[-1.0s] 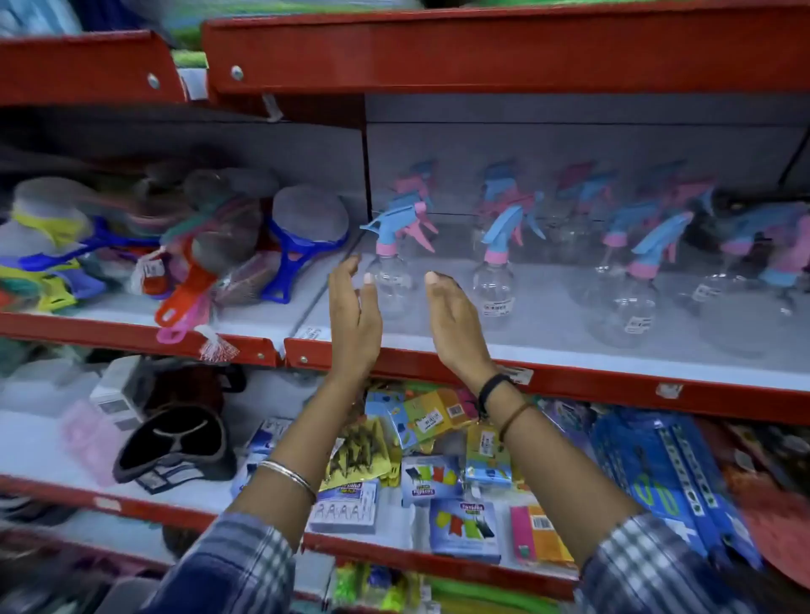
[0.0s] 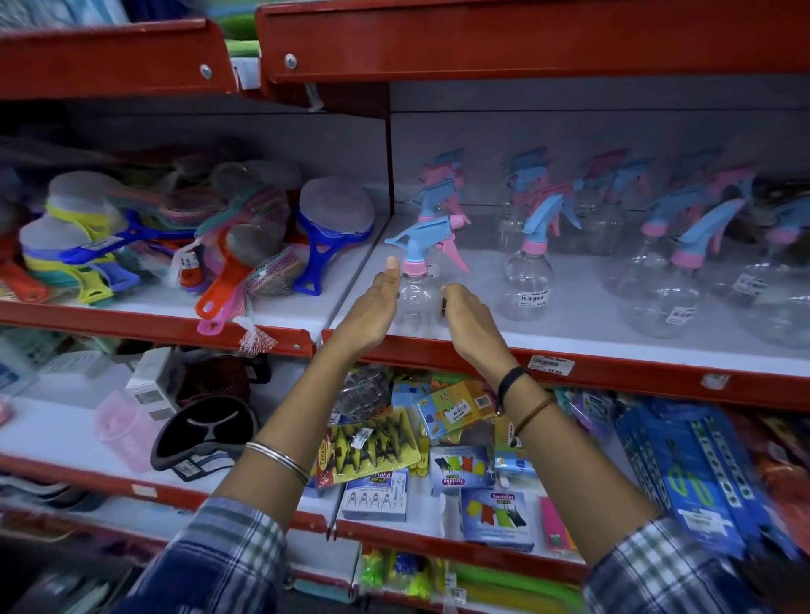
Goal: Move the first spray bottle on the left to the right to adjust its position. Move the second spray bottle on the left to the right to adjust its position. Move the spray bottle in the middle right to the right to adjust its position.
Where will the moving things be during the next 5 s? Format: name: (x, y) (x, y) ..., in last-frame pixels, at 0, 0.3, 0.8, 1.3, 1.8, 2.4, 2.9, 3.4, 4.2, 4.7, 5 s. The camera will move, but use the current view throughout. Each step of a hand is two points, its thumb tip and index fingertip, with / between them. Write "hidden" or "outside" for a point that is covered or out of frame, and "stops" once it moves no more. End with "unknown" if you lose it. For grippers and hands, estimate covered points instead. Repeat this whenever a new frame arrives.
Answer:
clear spray bottle with blue head and pink trigger: (530, 262) (530, 262) (535, 262) (544, 275) (546, 290) stops
clear spray bottle with blue head and pink trigger: (677, 276) (677, 276) (677, 276) (677, 276) (677, 276) (689, 275) (684, 283) (697, 301) stops
clear spray bottle with pink head and blue trigger: (791, 294) (791, 294) (791, 294) (791, 294) (791, 294) (791, 294) (791, 294) (791, 294) (809, 282) outside outside
left hand: (399, 255)/(399, 266) (391, 261)/(402, 267) (513, 256)/(524, 261) (529, 244)/(524, 263) (544, 271)/(531, 283) (682, 271)/(688, 276) (706, 252)/(670, 270) (724, 276)/(736, 316) outside/(796, 287) outside outside
right hand: (451, 284)/(440, 312) (455, 290)/(445, 311) (578, 243)/(551, 255) (608, 250)/(559, 270) (615, 278)/(561, 292) (781, 266)/(724, 268) (779, 261)/(702, 283) (799, 288)/(707, 304) outside outside outside

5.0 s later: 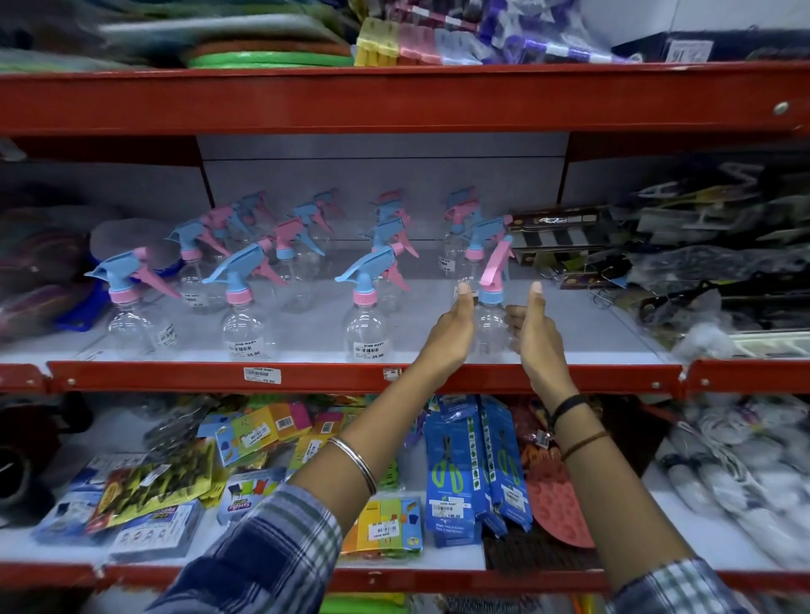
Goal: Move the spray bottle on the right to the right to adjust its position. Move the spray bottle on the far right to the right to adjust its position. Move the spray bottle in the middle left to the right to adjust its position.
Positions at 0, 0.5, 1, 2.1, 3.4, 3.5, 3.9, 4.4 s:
left hand: (467, 279)/(474, 294) (475, 304)/(502, 315) (462, 293)/(496, 315) (326, 312)/(346, 309) (235, 333)/(262, 312) (190, 337)/(213, 311) (179, 316)/(221, 314) (175, 303)/(223, 303)
right hand: (537, 283)/(499, 307) (536, 274)/(483, 305) (542, 285)/(506, 330) (392, 295)/(383, 300) (323, 318)/(334, 309) (277, 313)/(290, 305) (236, 286)/(264, 297) (242, 296)/(253, 325)

